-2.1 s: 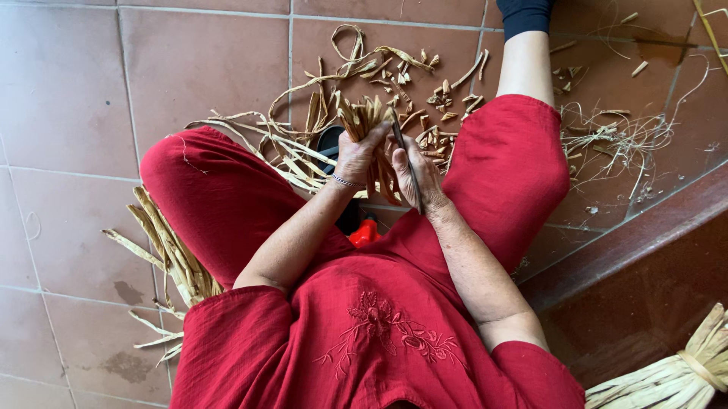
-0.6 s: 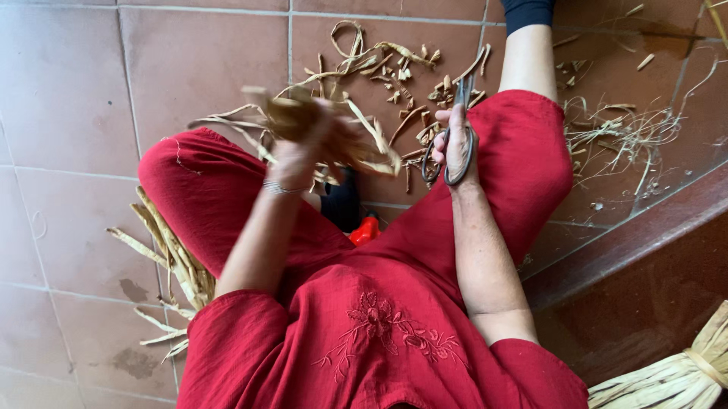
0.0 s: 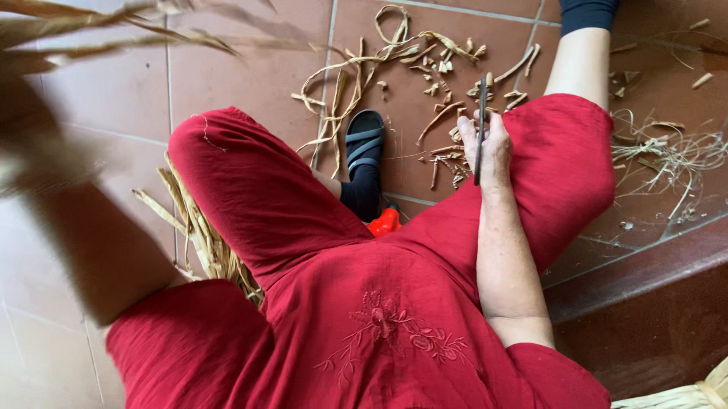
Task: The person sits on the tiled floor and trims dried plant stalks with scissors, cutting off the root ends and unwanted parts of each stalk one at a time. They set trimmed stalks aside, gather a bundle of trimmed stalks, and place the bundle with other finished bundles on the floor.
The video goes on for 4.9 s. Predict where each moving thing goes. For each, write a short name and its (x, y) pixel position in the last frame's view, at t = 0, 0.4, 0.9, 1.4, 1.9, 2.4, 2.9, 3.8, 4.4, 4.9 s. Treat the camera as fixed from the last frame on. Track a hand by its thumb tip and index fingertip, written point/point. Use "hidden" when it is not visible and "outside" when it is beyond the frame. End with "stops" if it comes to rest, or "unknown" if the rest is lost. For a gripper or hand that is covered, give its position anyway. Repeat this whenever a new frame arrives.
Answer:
metal scissors: (481, 127) (474, 134) (586, 222) (552, 205) (526, 192) (505, 181) (440, 159) (452, 153) (497, 139) (502, 138)
untied bunch of dried stalks: (40, 57) (260, 96) (302, 119) (344, 95) (280, 88) (369, 113) (387, 109) (397, 118) (145, 47) (192, 59)
left hand: (71, 39)/(54, 42) (309, 68)/(305, 76) (361, 97)/(335, 82) (368, 83)/(370, 78) (258, 78)/(252, 66) (401, 110)/(397, 103) (417, 119)/(420, 111) (428, 125)/(430, 106) (42, 41)/(64, 49) (240, 53)/(209, 38)
right hand: (461, 118)/(477, 112) (464, 119)/(465, 127) (716, 304)/(647, 238) outside outside (469, 187)/(474, 160) (435, 163)/(430, 136) (450, 151)/(435, 145) (498, 121)/(479, 126) (500, 121)/(484, 126)

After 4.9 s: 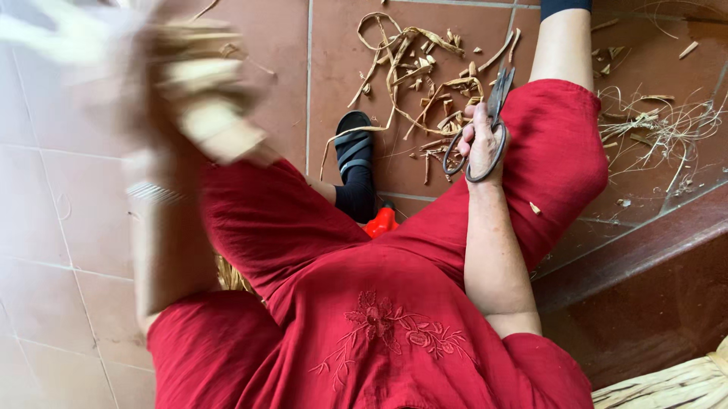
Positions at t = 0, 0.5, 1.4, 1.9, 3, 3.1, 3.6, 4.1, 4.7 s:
metal scissors: (487, 123) (477, 141) (435, 138) (432, 142) (449, 128) (445, 128) (462, 123) (470, 124) (473, 128)
untied bunch of dried stalks: (159, 74) (339, 95) (372, 107) (381, 115) (381, 131) (384, 132) (287, 146) (82, 145) (304, 157)
left hand: (208, 63)/(174, 51) (407, 61)/(400, 61) (404, 101)/(403, 96) (414, 109)/(411, 109) (412, 138)/(411, 130) (413, 143)/(411, 135) (333, 156)/(335, 146) (86, 191)/(73, 187) (362, 156)/(366, 148)
right hand: (484, 105)/(468, 112) (467, 125)/(454, 131) (432, 132)/(421, 126) (430, 133)/(420, 131) (427, 125)/(427, 127) (424, 127)/(424, 126) (446, 114)/(440, 118) (454, 112)/(451, 125) (453, 121)/(452, 124)

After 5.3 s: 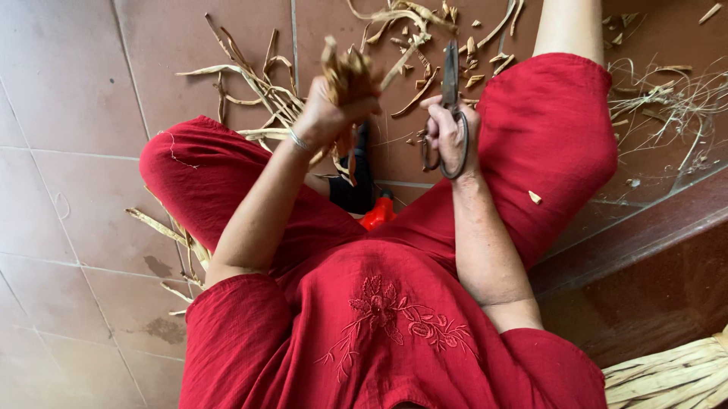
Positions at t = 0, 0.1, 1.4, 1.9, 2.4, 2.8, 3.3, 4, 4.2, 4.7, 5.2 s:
metal scissors: (449, 108) (449, 108) (424, 121) (434, 119) (474, 107) (481, 118) (484, 138) (444, 107) (437, 104) (458, 101) (507, 87)
untied bunch of dried stalks: (339, 97) (356, 129) (358, 103) (363, 112) (130, 92) (279, 48) (348, 46) (320, 50) (329, 66) (249, 50) (231, 68)
left hand: (375, 109)/(376, 95) (393, 137)/(397, 123) (392, 95)/(388, 91) (396, 105)/(391, 100) (92, 43)/(110, 46) (365, 49)/(362, 30) (426, 39)/(434, 32) (367, 39)/(362, 39) (369, 62)/(364, 59) outside (204, 18)/(220, 23)
right hand: (437, 103)/(428, 108) (442, 91)/(427, 101) (432, 114)/(405, 106) (438, 107)/(417, 122) (501, 87)/(455, 99) (515, 101)/(467, 106) (515, 126)/(465, 123) (405, 114)/(426, 95) (397, 122)/(414, 99) (430, 110)/(431, 109) (474, 84)/(488, 80)

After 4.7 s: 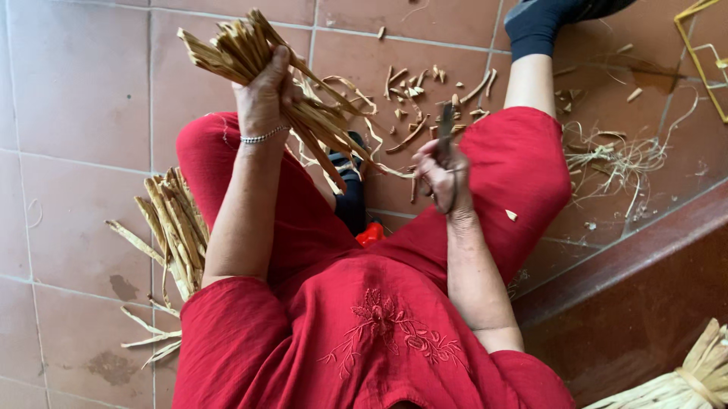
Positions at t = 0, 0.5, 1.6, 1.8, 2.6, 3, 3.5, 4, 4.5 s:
metal scissors: (445, 150) (483, 144) (411, 160) (461, 142) (474, 174) (455, 181) (488, 167) (496, 158) (698, 182)
untied bunch of dried stalks: (279, 89) (261, 100) (350, 132) (359, 136) (382, 150) (387, 152) (398, 152) (420, 163) (512, 146)
left hand: (281, 49)/(279, 50) (249, 59)/(260, 66) (387, 131)/(381, 125) (394, 144)/(389, 143) (441, 156)/(434, 133) (450, 152)/(441, 123) (451, 147)/(437, 95) (459, 169)/(468, 95) (425, 148)/(416, 138)
right hand: (421, 155)/(422, 154) (457, 140)/(468, 137) (409, 158)/(396, 165) (475, 125)/(437, 140) (448, 170)/(485, 124) (431, 179)/(464, 133) (450, 183)/(475, 131) (465, 151)/(467, 140) (701, 146)/(672, 140)

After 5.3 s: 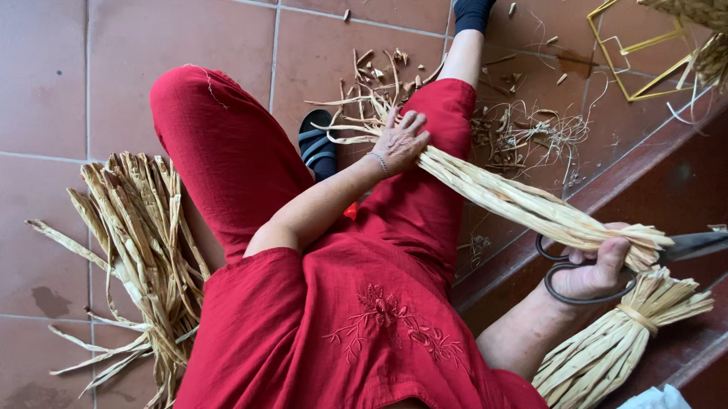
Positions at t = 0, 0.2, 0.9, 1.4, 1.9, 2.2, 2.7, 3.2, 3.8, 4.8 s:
metal scissors: (626, 257) (622, 256) (551, 281) (462, 207) (382, 157) (369, 158) (454, 129) (463, 130) stops
untied bunch of dried stalks: (495, 193) (500, 193) (419, 162) (357, 36) outside outside (357, 39) (371, 72) (372, 77) (374, 87)
left hand: (421, 147)/(426, 130) (413, 191)/(417, 155) (353, 14)/(363, 14) outside outside outside (396, 4)/(391, 19) (409, 47)/(407, 56) (405, 63)/(401, 62) (405, 74)/(386, 79)
right hand: (625, 243)/(612, 231) (621, 243)/(613, 230) (511, 290)/(513, 275) (442, 203)/(441, 192) (376, 159)/(375, 147) (367, 181)/(360, 147) (440, 133)/(449, 104) (477, 134)/(444, 100) (467, 131)/(446, 117) (468, 135)/(442, 108)

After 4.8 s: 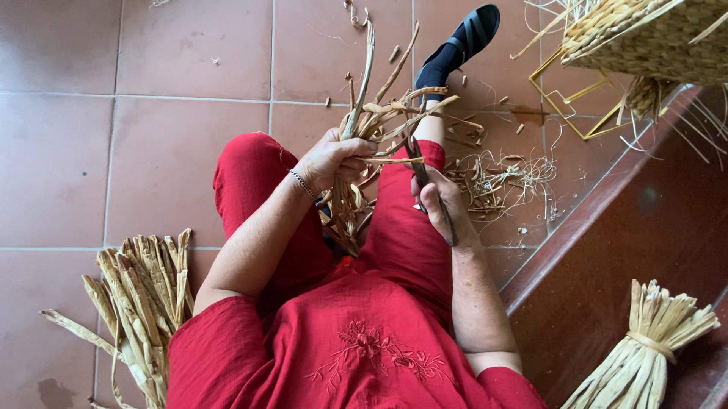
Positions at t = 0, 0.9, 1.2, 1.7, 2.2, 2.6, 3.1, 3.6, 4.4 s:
metal scissors: (424, 184) (420, 187) (430, 177) (432, 179) (423, 192) (434, 186) (443, 184) (442, 187) (443, 192)
untied bunch of dried stalks: (347, 159) (349, 162) (349, 164) (350, 164) (348, 162) (353, 163) (353, 165) (353, 171) (349, 179)
left hand: (371, 147)/(356, 152) (371, 154)/(365, 158) (374, 161)/(366, 164) (372, 154)/(376, 162) (374, 145)/(377, 152) (379, 155)/(386, 155) (375, 158)/(386, 158) (375, 168)/(377, 174) (370, 177)/(376, 180)
right hand: (427, 188)/(406, 169) (427, 190)/(401, 171) (442, 182)/(409, 167) (439, 187)/(416, 164) (414, 189)/(421, 167) (431, 183)/(419, 174) (441, 180)/(425, 166) (444, 182)/(421, 176) (443, 193)/(424, 182)

